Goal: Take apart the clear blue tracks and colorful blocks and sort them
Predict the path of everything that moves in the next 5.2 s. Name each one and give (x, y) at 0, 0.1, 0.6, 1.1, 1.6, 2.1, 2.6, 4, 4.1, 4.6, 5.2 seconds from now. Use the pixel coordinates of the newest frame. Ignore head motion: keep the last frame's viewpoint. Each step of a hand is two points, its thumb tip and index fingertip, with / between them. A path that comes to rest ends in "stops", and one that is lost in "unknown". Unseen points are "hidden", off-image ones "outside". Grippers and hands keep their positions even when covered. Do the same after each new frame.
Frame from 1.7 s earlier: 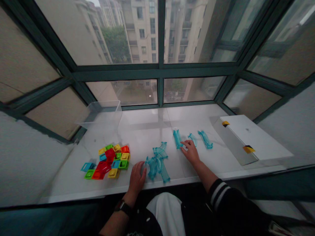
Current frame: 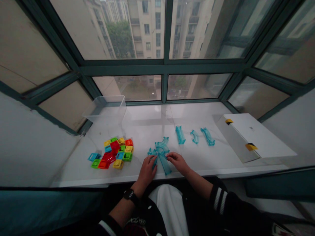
clear blue curved track: (162, 153) (162, 153) (166, 150) (162, 154) (163, 151) (166, 149) (196, 134) stops
left hand: (155, 165)/(158, 156) (155, 165)/(158, 156) (154, 164)/(158, 156) (159, 155)/(160, 154) (162, 155)/(162, 154) (164, 156)/(165, 153) (142, 160)/(141, 155) (145, 160)/(146, 158) stops
right hand: (167, 158)/(166, 157) (168, 157)/(167, 157) (172, 155)/(171, 155) (166, 160)/(164, 159) (168, 159)/(163, 157) (171, 156)/(168, 154) (201, 143)/(200, 142) (198, 142)/(197, 140) stops

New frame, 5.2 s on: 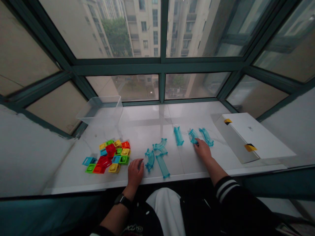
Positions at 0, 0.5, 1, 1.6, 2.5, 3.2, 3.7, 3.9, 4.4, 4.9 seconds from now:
clear blue curved track: (152, 158) (152, 158) (152, 158) (152, 158) (153, 161) (159, 153) (182, 141) (196, 136) (193, 133) (192, 133)
left hand: (142, 163)/(143, 161) (142, 163)/(143, 161) (143, 163)/(144, 161) (147, 166)/(147, 163) (146, 168)/(147, 168) (158, 161)/(158, 160) (151, 163)/(151, 158) (146, 166)/(145, 158) stops
right hand: (195, 144)/(195, 139) (194, 143)/(194, 138) (195, 148)/(196, 141) (167, 171)/(163, 162) (165, 171)/(162, 164) (163, 164)/(161, 161) (187, 153)/(184, 152) (198, 148)/(195, 146) (196, 140)/(195, 138) (196, 141)/(194, 139)

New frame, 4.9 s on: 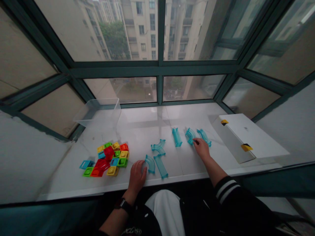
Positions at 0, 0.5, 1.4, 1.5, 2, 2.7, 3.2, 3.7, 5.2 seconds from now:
clear blue curved track: (151, 163) (151, 163) (151, 163) (151, 163) (150, 164) (145, 160) (145, 159) (150, 155) (195, 132)
left hand: (145, 168)/(145, 162) (145, 168)/(145, 162) (145, 167)/(145, 162) (145, 167)/(145, 163) (148, 169)/(148, 169) (142, 167)/(143, 166) (143, 167)/(143, 166) (150, 164)/(148, 164) (147, 169)/(147, 163)
right hand: (194, 142)/(192, 140) (194, 143)/(192, 140) (193, 150)/(192, 146) (187, 159)/(184, 156) (164, 173)/(162, 163) (167, 166)/(160, 162) (166, 160)/(159, 161) (157, 171)/(154, 163) (198, 140)/(196, 139)

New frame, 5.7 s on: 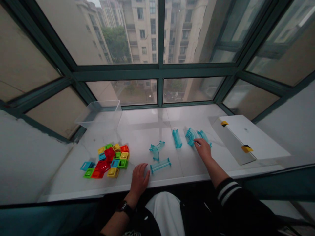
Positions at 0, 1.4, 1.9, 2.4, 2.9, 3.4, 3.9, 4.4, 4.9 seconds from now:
clear blue straight track: (160, 166) (160, 166) (160, 167) (160, 171) (162, 167) (158, 161) (157, 161) (166, 152) (178, 138)
left hand: (148, 171)/(147, 165) (151, 173)/(149, 164) (150, 173)/(150, 165) (150, 173)/(150, 165) (149, 171)/(150, 166) (150, 159)/(149, 154) (151, 156)/(150, 150) (165, 169)/(168, 163) (147, 166)/(148, 162)
right hand: (195, 142)/(193, 141) (184, 163)/(182, 161) (172, 170)/(168, 163) (172, 171)/(169, 169) (174, 168)/(171, 167) (170, 166)/(168, 165) (168, 170)/(164, 170) (174, 160)/(172, 159) (185, 148)/(182, 146)

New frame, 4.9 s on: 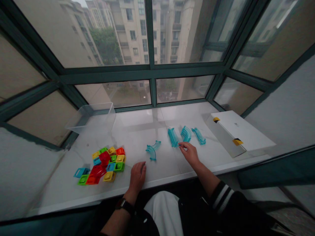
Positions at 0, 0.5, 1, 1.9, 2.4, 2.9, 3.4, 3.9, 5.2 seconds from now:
clear blue curved track: (152, 152) (152, 152) (152, 152) (152, 152) (152, 152) (152, 152) (153, 164) (152, 169) (161, 157)
clear blue curved track: (156, 146) (156, 146) (156, 146) (156, 146) (156, 146) (156, 146) (150, 155) (147, 159) (151, 163)
right hand: (180, 146)/(178, 145) (178, 141)/(176, 140) (178, 141)/(176, 140) (178, 142)/(176, 141) (178, 142)/(175, 141) (160, 165)/(156, 156) (163, 170)/(159, 169) (162, 175)/(160, 174) (168, 168)/(165, 167)

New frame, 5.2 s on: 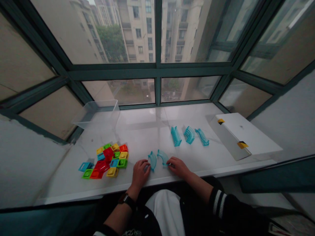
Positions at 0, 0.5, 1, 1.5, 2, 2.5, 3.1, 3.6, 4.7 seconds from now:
clear blue curved track: (163, 156) (188, 130) (192, 130) (192, 130) (191, 131) (191, 131) (191, 131) (191, 131) hidden
clear blue curved track: (153, 161) (153, 160) (153, 160) (153, 160) (153, 160) (153, 160) (154, 161) (156, 160) (193, 127)
right hand: (170, 166)/(167, 165) (192, 142)/(190, 141) (196, 138)/(194, 137) (195, 138)/(193, 137) (194, 139)/(193, 138) (194, 140)/(192, 137) (189, 145)/(186, 141) (162, 169)/(158, 167) (195, 136)/(193, 135)

